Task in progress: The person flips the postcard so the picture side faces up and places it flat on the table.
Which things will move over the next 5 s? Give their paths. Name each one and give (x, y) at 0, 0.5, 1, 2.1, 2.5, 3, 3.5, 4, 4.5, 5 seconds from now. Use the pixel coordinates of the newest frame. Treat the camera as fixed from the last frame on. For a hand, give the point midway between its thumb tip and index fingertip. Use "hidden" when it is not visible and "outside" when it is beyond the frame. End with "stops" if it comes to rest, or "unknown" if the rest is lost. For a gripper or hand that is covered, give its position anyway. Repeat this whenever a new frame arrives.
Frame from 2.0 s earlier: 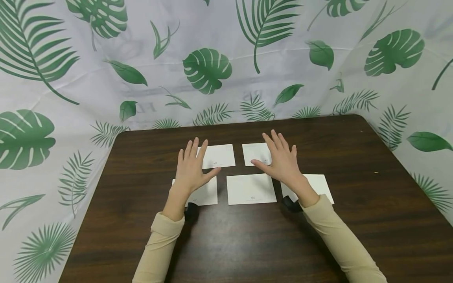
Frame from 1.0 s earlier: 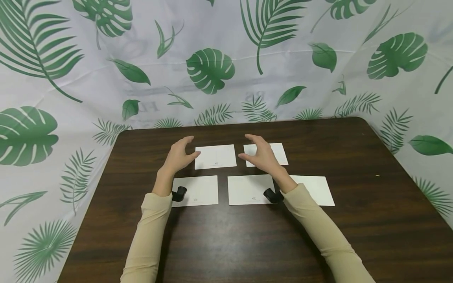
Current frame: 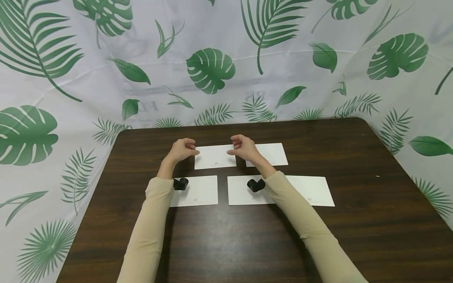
pale pink postcard with red text: (215, 156) (215, 156) (215, 156) (215, 156) (215, 156) (215, 156) (215, 154) (216, 152) (215, 148) (215, 147)

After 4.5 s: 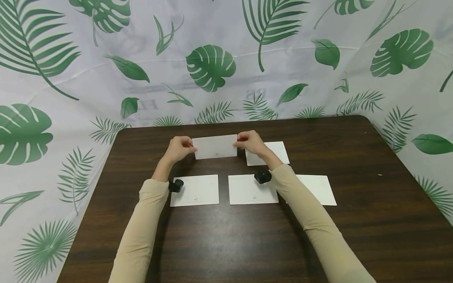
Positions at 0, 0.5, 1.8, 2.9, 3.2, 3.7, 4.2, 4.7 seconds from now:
left hand: (196, 149) (198, 147) (198, 156) (198, 158) (198, 158) (202, 156) (217, 148) (233, 145)
right hand: (238, 144) (238, 143) (237, 154) (234, 157) (235, 158) (237, 151) (250, 144) (260, 141)

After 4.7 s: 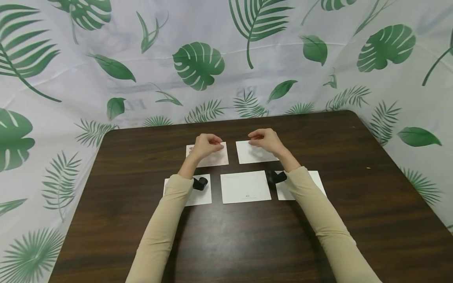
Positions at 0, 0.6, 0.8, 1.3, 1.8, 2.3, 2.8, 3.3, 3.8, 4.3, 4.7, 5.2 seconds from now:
red postcard with white back: (258, 151) (258, 151) (258, 151) (258, 151) (258, 151) (258, 151) (259, 150) (260, 148) (260, 147) (262, 142) stops
left hand: (224, 144) (240, 144) (243, 145) (243, 146) (244, 148) (243, 147) (243, 145) (244, 148) (244, 150) (243, 145) stops
right hand: (252, 139) (267, 138) (271, 139) (275, 141) (275, 143) (276, 144) (276, 143) (280, 148) (281, 147) (283, 143) (284, 141) (283, 138)

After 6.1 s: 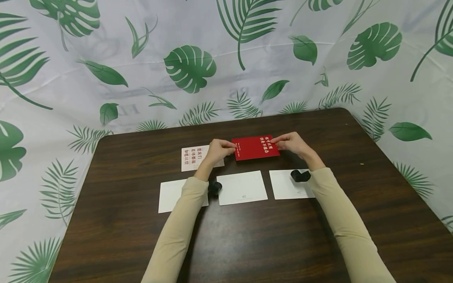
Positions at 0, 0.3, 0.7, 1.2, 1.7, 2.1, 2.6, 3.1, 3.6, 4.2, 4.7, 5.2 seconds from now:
left hand: (238, 148) (239, 151) (239, 151) (238, 152) (238, 152) (229, 149) (211, 156) (193, 162) (175, 173) (163, 184) (164, 188) (164, 189)
right hand: (276, 142) (274, 145) (273, 147) (272, 148) (272, 146) (267, 144) (248, 151) (230, 159) (215, 169) (205, 175) (203, 181) (205, 183)

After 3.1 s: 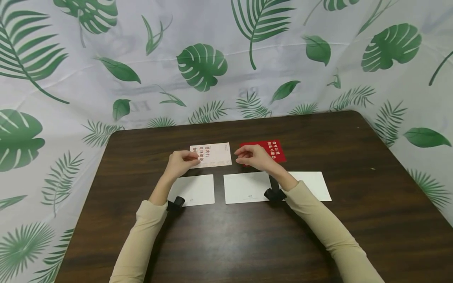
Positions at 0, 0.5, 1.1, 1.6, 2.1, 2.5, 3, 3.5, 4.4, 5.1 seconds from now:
blue postcard with white back: (191, 190) (191, 190) (191, 190) (191, 190) (191, 190) (191, 190) (190, 190) (190, 190) (189, 176) (189, 174)
left hand: (201, 160) (183, 170) (171, 180) (172, 184) (172, 185) (173, 185) (172, 185) (172, 187) (168, 179) (167, 178)
right hand: (238, 158) (223, 167) (212, 173) (211, 179) (212, 181) (212, 181) (212, 180) (213, 181) (213, 171) (212, 171)

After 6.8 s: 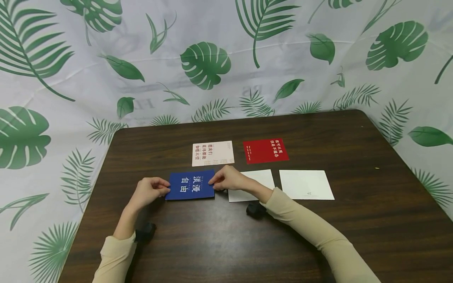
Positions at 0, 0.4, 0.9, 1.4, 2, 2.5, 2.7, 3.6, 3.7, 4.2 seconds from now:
left hand: (171, 188) (172, 188) (172, 190) (175, 186) (198, 180) (213, 178) (219, 178) (234, 179) stops
right hand: (214, 186) (212, 187) (212, 187) (215, 180) (230, 171) (243, 169) (248, 170) (265, 171) (266, 171) (269, 173)

